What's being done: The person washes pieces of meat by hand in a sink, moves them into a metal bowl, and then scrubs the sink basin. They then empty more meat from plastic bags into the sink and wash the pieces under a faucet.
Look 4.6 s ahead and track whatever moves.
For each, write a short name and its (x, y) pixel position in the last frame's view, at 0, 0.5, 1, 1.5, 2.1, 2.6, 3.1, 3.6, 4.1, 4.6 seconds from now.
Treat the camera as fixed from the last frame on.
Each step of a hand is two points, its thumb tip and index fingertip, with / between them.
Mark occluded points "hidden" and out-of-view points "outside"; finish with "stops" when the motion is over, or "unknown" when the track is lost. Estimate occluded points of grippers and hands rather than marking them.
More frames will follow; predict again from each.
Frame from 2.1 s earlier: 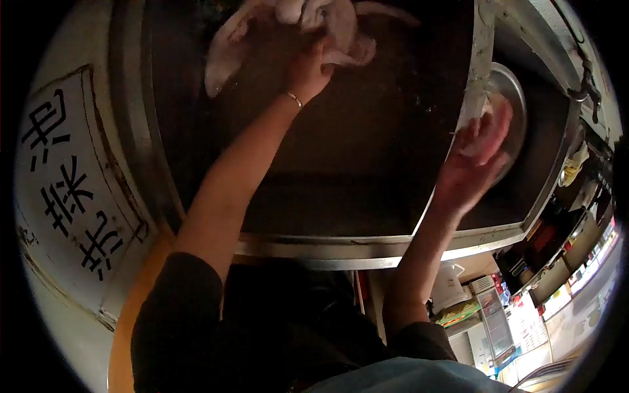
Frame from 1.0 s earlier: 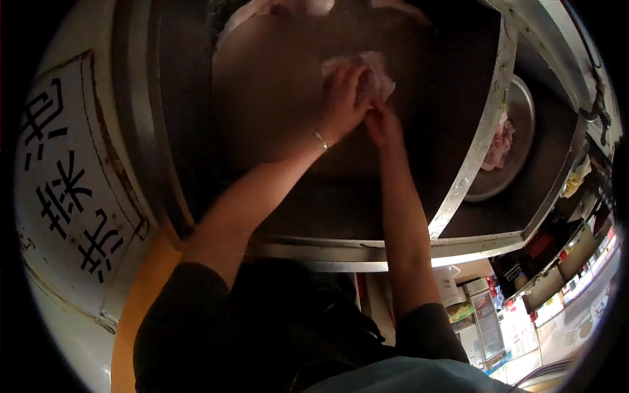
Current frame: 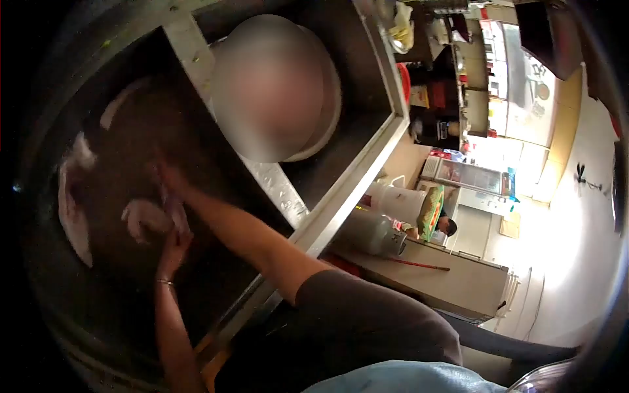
long thin strip of pork: (165, 208) (154, 219) (153, 219) (159, 219) (153, 215) (150, 215) (144, 210) (143, 221) (149, 222) (142, 209)
left hand: (187, 228)/(186, 223) (162, 202)/(165, 199) (167, 207)/(171, 197) (144, 194)/(162, 194) (151, 191)/(160, 193) (153, 202)/(162, 206) (153, 197)/(153, 185) (149, 215)/(154, 210) (150, 204)/(152, 187) (148, 193)/(156, 191)
right hand: (154, 162)/(148, 163) (157, 190)/(148, 183) (147, 194)/(143, 190) (144, 161)/(144, 159) (152, 154)/(147, 157) (150, 123)/(149, 126) (143, 193)/(145, 185) (154, 119)/(153, 117) (150, 141)/(148, 142) (155, 149)/(153, 149)

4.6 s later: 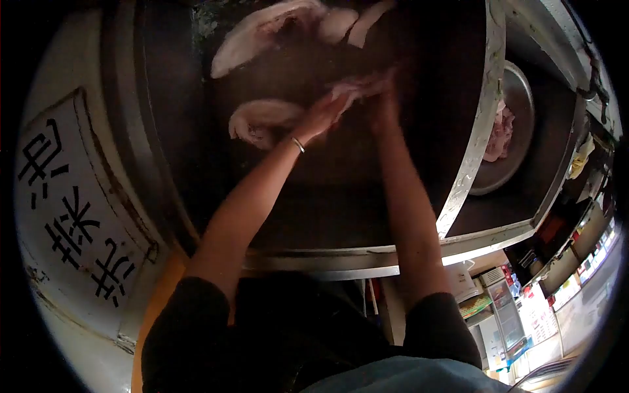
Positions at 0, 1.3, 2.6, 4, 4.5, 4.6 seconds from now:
long thin strip of pork: (322, 105) (344, 93) (353, 79) (358, 93) (365, 76) (360, 74)
left hand: (347, 100)/(350, 103) (348, 116)/(341, 109) (350, 111)/(350, 123) (342, 102)/(342, 133) (348, 82)/(348, 114) (341, 81)/(343, 112)
right hand: (384, 74)/(375, 70) (345, 85)/(344, 77) (363, 66)/(352, 66) (398, 38)/(380, 33) (383, 72)/(361, 64) (363, 84)/(342, 76)

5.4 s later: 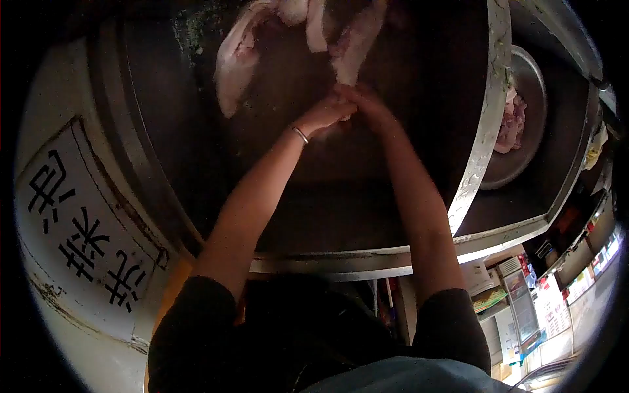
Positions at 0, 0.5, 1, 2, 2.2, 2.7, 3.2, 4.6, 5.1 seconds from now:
long thin strip of pork: (350, 59) (363, 65) (361, 73) (383, 69) (361, 75) (364, 66) (356, 73) hidden (514, 118)
short strip of pork: (316, 27) (316, 27) (316, 27) (316, 27) (316, 27) (316, 27) (316, 27) (332, 25) (345, 29)
left hand: (361, 104)/(359, 110) (334, 106)/(337, 121) (342, 114)/(346, 112) (318, 132)/(320, 120) (331, 101)/(340, 101) (352, 137)/(355, 132) (339, 117)/(344, 117) (353, 51)/(337, 28) (345, 44)/(337, 38)
right hand: (343, 83)/(340, 80) (372, 57)/(363, 53) (364, 66)/(357, 67) (381, 68)/(377, 67) (351, 100)/(348, 94) (340, 102)/(343, 95) (336, 114)/(340, 103) unknown

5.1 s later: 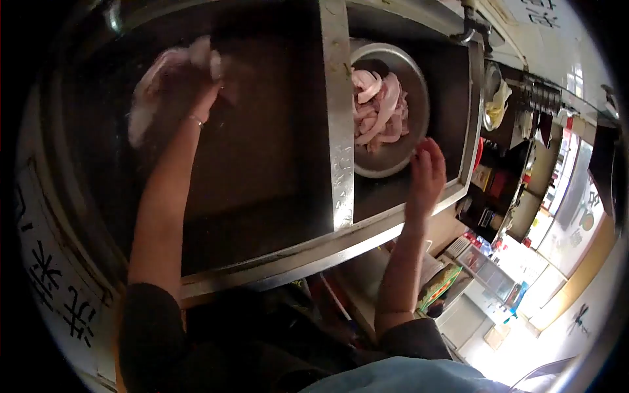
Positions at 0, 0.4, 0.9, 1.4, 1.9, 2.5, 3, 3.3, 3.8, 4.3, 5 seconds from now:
short strip of pork: (217, 71) (225, 127) (209, 135) (228, 125) (217, 141) (218, 148) (240, 136) (247, 129) (336, 95) hidden hidden
large wide strip of pork belly: (155, 81) (155, 81) (155, 81) (155, 81) (155, 81) (155, 81) (155, 81) (155, 81) (161, 71) (187, 89) (200, 126)
left hand: (222, 83)/(217, 79) (230, 129)/(233, 122) (218, 128)/(222, 128) (226, 124)/(231, 123) (211, 117)/(217, 120) (213, 126)/(219, 121) (229, 145)/(238, 146) (218, 145)/(220, 138) (212, 77)/(213, 58) (224, 112)/(221, 103) (227, 128)/(229, 133)
right hand: (425, 153)/(426, 142) (232, 130)/(243, 119) (216, 129)/(215, 124) (253, 105)/(248, 104) (228, 113)/(229, 113) (218, 132)/(220, 126) (242, 125)/(243, 116) (255, 121)/(261, 109) (376, 96)/(388, 86) (233, 95)/(236, 91) (224, 122)/(216, 126)

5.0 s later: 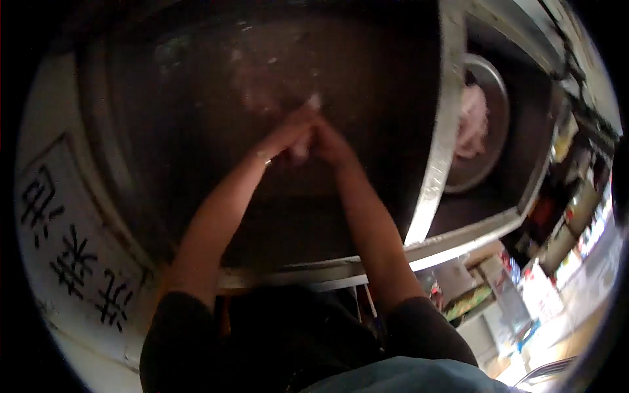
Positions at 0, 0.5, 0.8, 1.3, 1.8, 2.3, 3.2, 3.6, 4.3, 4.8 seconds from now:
large wide strip of pork belly: (283, 113) (294, 154) (286, 143) (275, 154) (273, 151) (295, 134) (291, 107) (293, 107) (299, 101) (316, 105)
left hand: (313, 120)/(315, 125) (305, 151)/(303, 166) (296, 125)/(305, 131) (294, 127)/(301, 124) (295, 126)/(301, 124) (308, 135)/(306, 131) (290, 115)/(299, 120) (300, 124)/(302, 117) (298, 119)/(309, 119) (316, 122)/(319, 118)
right hand: (310, 112)/(298, 114) (348, 63)/(347, 59) (320, 108)/(321, 105) (292, 109)/(286, 118) (333, 81)/(339, 82) (341, 59)/(340, 56) (337, 75)/(319, 81) (349, 77)/(338, 75) (334, 74)/(325, 74) (342, 77)/(337, 69)

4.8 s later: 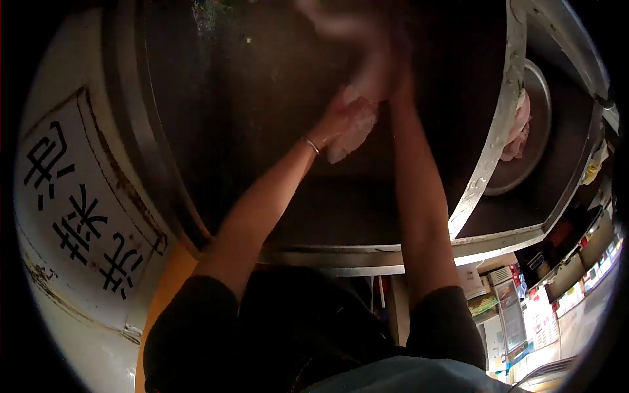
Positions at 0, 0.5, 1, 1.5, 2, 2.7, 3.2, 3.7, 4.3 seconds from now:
large wide strip of pork belly: (371, 77) (374, 76) (376, 66) (369, 82) (371, 77) (381, 75) (385, 83) (398, 78) (393, 73)
left hand: (366, 97)/(368, 92) (346, 90)/(364, 97) (353, 90)/(364, 99) (340, 118)/(345, 117) (353, 123)/(350, 128) (327, 111)/(336, 109) (340, 83)/(343, 87) (345, 116)/(347, 109) (383, 132)/(383, 127)
right hand: (397, 54)/(391, 45) (397, 35)/(387, 35) (379, 56)/(370, 55) (420, 42)/(404, 30) (380, 52)/(374, 53) (368, 76)/(365, 76) (366, 96)/(361, 94) (382, 90)/(384, 85) (388, 94)/(390, 92)

